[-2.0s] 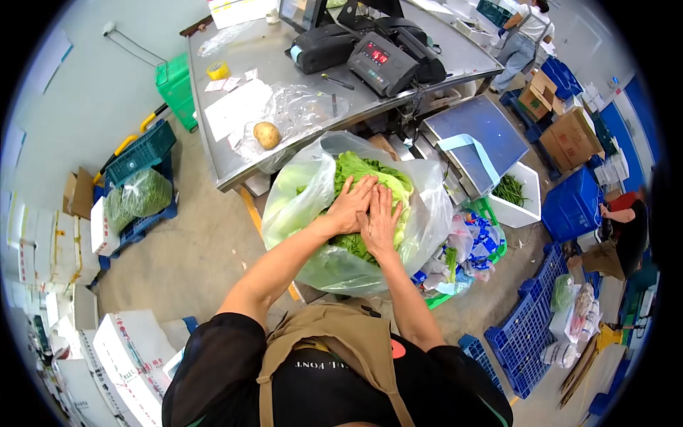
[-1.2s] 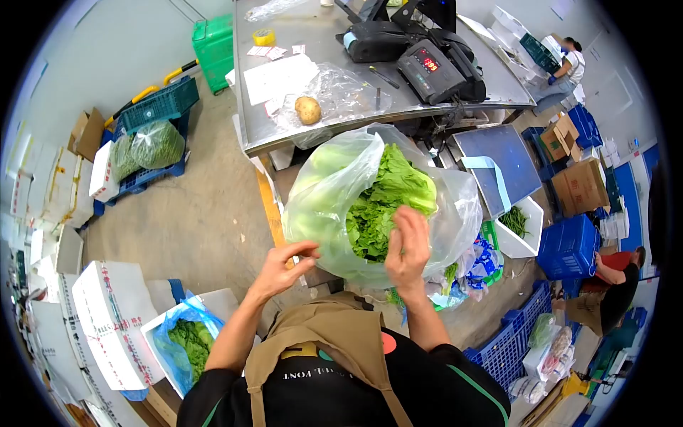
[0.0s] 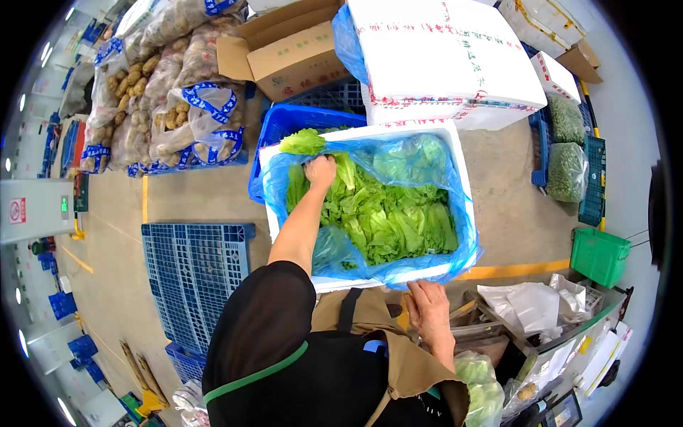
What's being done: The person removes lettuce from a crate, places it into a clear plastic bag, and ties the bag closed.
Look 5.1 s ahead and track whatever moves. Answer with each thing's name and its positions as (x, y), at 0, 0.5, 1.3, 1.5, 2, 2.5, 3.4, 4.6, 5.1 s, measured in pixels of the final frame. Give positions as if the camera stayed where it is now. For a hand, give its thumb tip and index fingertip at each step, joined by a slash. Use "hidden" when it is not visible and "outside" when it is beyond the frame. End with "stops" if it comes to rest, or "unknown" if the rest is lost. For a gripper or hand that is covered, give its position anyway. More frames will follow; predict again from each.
clear plastic bag: (478, 390) (478, 390) (478, 390) (478, 390) (478, 390) (478, 390) (478, 390) (449, 417) (451, 420)
head of green lettuce: (339, 177) (347, 189) (394, 242) (408, 246) (417, 273) (448, 289) outside outside outside
head of green lettuce: (297, 187) (297, 187) (297, 189) (300, 185) (321, 205) (336, 226) outside (467, 418) (472, 422)
left hand: (332, 161)/(324, 163) (349, 178)/(331, 166) (332, 164)/(310, 160) (334, 167)/(314, 156) (321, 198)/(309, 175) (302, 208)/(312, 164) outside outside outside
right hand: (409, 299)/(413, 285) (398, 267)/(401, 251) (409, 247)/(406, 232) (420, 254)/(421, 236) (432, 288)/(438, 254) (482, 247)/(451, 233) outside outside outside

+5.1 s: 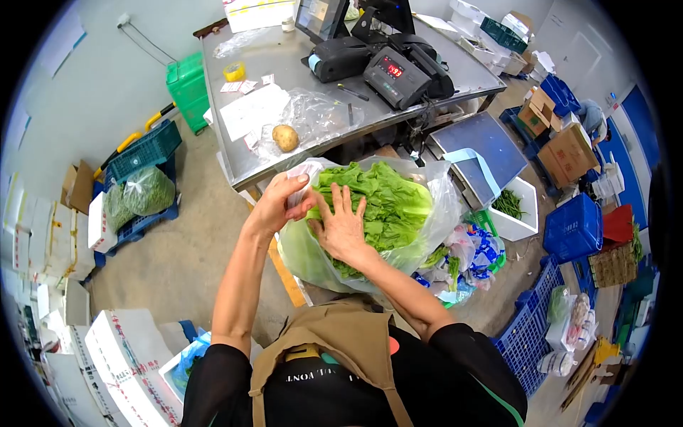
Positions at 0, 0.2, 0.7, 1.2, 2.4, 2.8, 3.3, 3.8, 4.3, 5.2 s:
clear plastic bag: (365, 224) (362, 223) (361, 228) (361, 227) (337, 225) (337, 225) (337, 225) (365, 226) (359, 215) (348, 218)
head of green lettuce: (395, 208) (394, 201) (390, 205) (390, 205) (390, 205) (390, 205) (390, 205) (396, 196) (396, 183) (361, 168)
head of green lettuce: (347, 197) (341, 195) (337, 197) (337, 197) (337, 197) (337, 197) (337, 197) (343, 201) (328, 193) (309, 196)
left hand: (303, 175)/(308, 193) (296, 155)/(297, 174) (293, 164)/(287, 177) (298, 163)/(302, 170) (256, 415)/(256, 413) (205, 393)/(209, 392) (225, 274)/(231, 264) (321, 185)/(326, 193) (261, 180)/(278, 181) (369, 190)/(367, 177)
right hand: (316, 219)/(319, 192) (322, 202)/(322, 181) (400, 246)/(410, 219) (444, 252)/(445, 248) (224, 393)/(217, 394) (214, 380)/(207, 378) (435, 218)/(472, 208) (447, 196)/(441, 202) (467, 173)/(458, 175) (392, 208)/(367, 186)

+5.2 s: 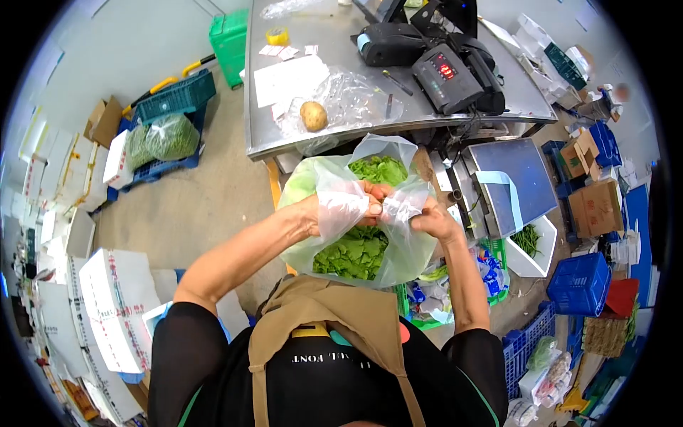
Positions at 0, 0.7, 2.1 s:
left hand: (378, 209)/(382, 191) (388, 248)/(383, 238) (349, 209)/(353, 208)
right hand: (401, 231)/(381, 197) (349, 232)/(339, 202) (383, 243)/(379, 238)

